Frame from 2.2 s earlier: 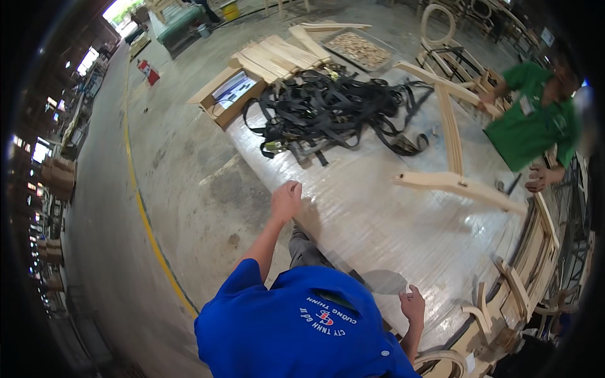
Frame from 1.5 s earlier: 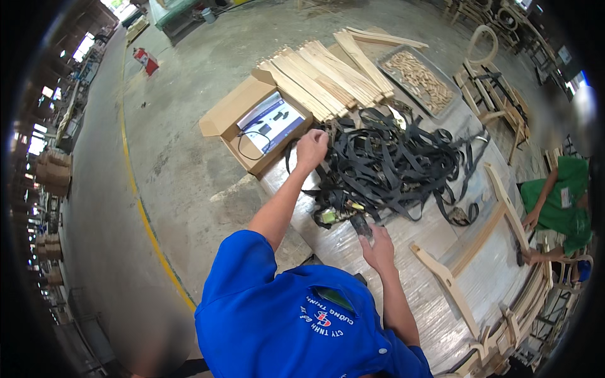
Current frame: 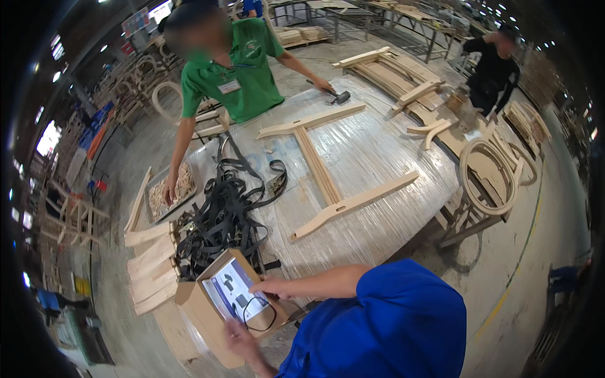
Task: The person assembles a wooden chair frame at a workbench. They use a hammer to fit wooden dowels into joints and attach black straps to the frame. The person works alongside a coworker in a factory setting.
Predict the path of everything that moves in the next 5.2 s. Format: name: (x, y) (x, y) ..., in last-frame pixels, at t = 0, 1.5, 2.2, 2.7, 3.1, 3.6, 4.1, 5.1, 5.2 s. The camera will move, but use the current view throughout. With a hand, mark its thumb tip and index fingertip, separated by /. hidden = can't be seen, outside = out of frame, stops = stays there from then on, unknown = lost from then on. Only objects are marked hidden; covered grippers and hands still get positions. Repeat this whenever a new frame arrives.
cardboard box: (230, 304) (257, 271) (248, 276) (190, 344) (185, 341) (180, 335) stops
black rubber mallet: hidden hidden hidden (264, 288) (264, 288) (264, 288) (266, 286) (289, 298) (291, 294)
curved wooden rail with tenons: (179, 287) (179, 287) (179, 287) (179, 287) (179, 287) (179, 287) (184, 294) (213, 235) (233, 224)
left hand: (232, 325)/(228, 322) (297, 309)/(273, 296) (249, 313)/(245, 304) (204, 362)/(202, 353) (188, 351)/(193, 351) (172, 322)/(169, 329) (179, 285)/(174, 308) (212, 242)/(209, 240) (232, 230)/(231, 228)
right hand: (246, 292)/(246, 286) (284, 250)/(275, 263) (265, 272)/(262, 269) (268, 285)/(271, 284) (320, 262)/(323, 260) (304, 273)/(300, 265) (292, 285)/(279, 269) (302, 301)/(301, 293) (302, 299)/(304, 289)

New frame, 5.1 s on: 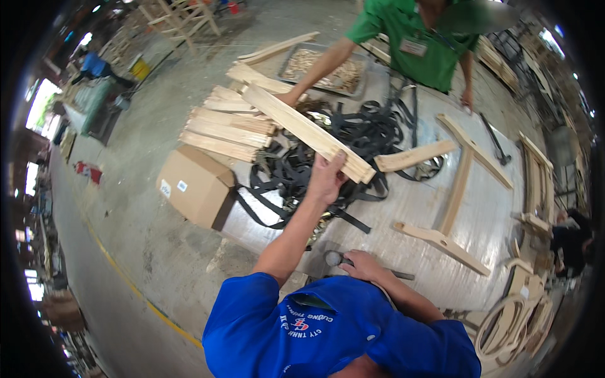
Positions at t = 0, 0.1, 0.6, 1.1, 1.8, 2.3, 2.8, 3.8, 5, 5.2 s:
black rubber mallet: (342, 261) (346, 259) (351, 245) (359, 258) (428, 298) (446, 289) (443, 289) (522, 295) hidden hidden
curved wooden rail with tenons: (308, 133) (337, 143) (402, 148) (434, 140) (434, 153) (493, 216) (492, 213) (501, 229) stops
left hand: (341, 152)/(336, 146) (369, 164)/(365, 159) (398, 175)/(398, 157) (417, 130)/(412, 125) (436, 161)/(431, 150) (508, 196)/(497, 185) (505, 199)/(498, 193) (504, 245)/(497, 225) (502, 245)/(496, 227) (503, 248)/(496, 230)
right hand: (339, 268)/(344, 260) (341, 266)/(348, 259) (348, 252)/(351, 248) (355, 262)/(359, 261) (417, 300)/(413, 307) (437, 292)/(433, 296) (435, 292)/(432, 294) (506, 292)/(495, 289) unknown

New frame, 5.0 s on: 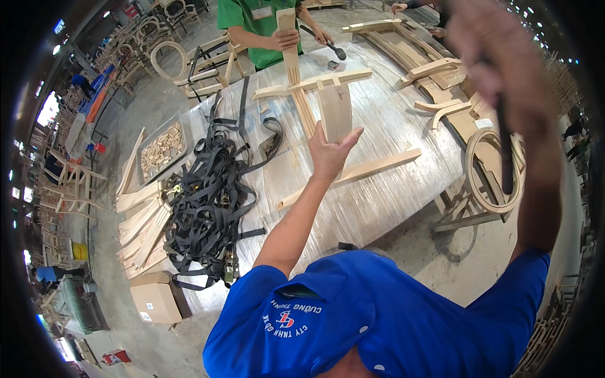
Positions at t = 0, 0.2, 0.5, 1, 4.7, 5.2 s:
black rubber mallet: (501, 118) (505, 63) (375, 31) (363, 79) (486, 101) (395, 169)
left hand: (361, 128)/(340, 123) (365, 130)/(345, 124) (365, 133)/(345, 122) (358, 136)/(344, 129) (367, 135)/(357, 133) (364, 138)/(354, 131)

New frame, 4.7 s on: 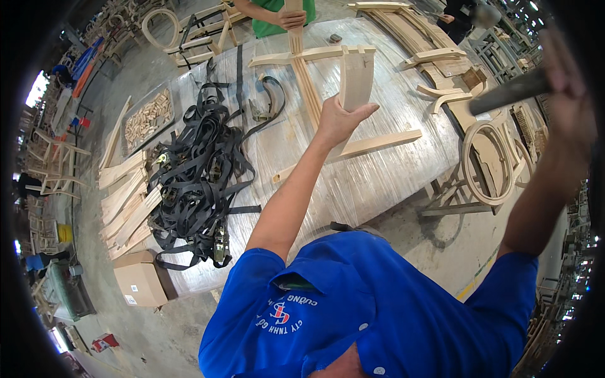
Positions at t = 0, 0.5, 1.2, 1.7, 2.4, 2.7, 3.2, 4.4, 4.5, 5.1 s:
black rubber mallet: (515, 90) (405, 144) (316, 220) (335, 210) (337, 209) (342, 210) (331, 218) (324, 222) (323, 221) (308, 226)
curved wooden rail with tenons: (354, 94) (351, 96) (347, 100) (346, 100) (346, 104) (348, 99) (344, 98) stops
left hand: (376, 108)/(364, 105) (374, 110)/(361, 103) (345, 58)/(346, 67) (348, 56)/(348, 63) (352, 61)/(349, 66) (355, 65)/(351, 67) (342, 76)/(339, 76) (343, 88)/(338, 87) (344, 89)/(339, 87) (339, 93)/(338, 95)

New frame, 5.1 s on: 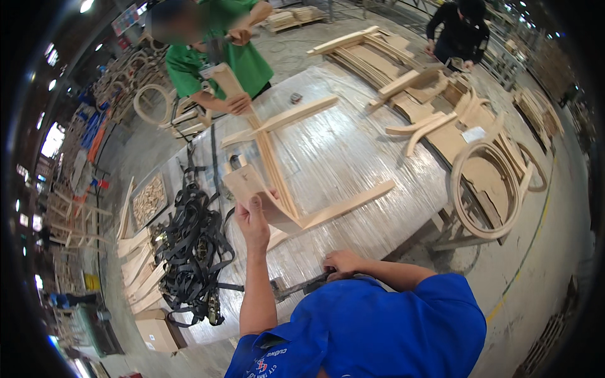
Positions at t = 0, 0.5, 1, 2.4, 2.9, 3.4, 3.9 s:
curved wooden rail with tenons: (261, 199) (256, 200) (255, 200) (264, 185) (238, 201) (214, 220) (216, 219)
left hand: (252, 199)/(263, 192) (254, 202)/(264, 196) (250, 201)/(261, 194) (274, 207)/(268, 196) (257, 209)/(252, 204) (252, 215)/(242, 210) (257, 209)/(242, 207)
right hand: (328, 283)/(328, 272) (329, 282)/(327, 271) (328, 282)/(326, 271) (328, 279)/(324, 269) (417, 225)/(423, 215) (496, 195)/(511, 193) (496, 192)/(510, 190)

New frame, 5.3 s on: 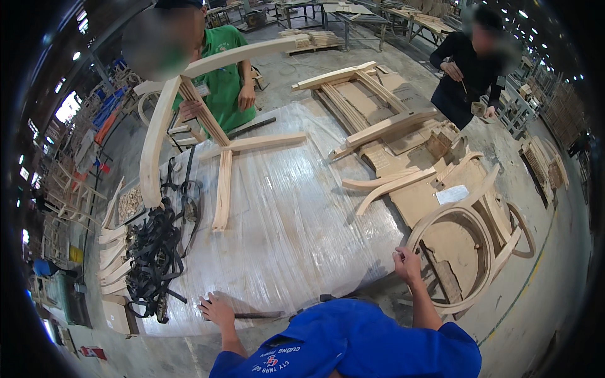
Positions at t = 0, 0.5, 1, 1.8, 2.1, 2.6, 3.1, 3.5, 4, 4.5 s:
left hand: (221, 299)/(204, 291) (193, 297)/(183, 290) (165, 271)/(159, 269) (195, 258)/(198, 260) (222, 275)/(225, 276) (329, 271)/(327, 270) (393, 285)/(388, 284) (385, 309)/(383, 310) (377, 331)/(373, 333) (424, 280)/(420, 282)
right hand: (393, 254)/(396, 248) (350, 262)/(352, 257) (321, 265)/(325, 259) (380, 255)/(394, 245) (405, 291)/(423, 284) (471, 249)/(480, 243) (480, 261)/(484, 256) (465, 298)/(466, 293) (463, 312)/(462, 305) (485, 302)/(483, 296)

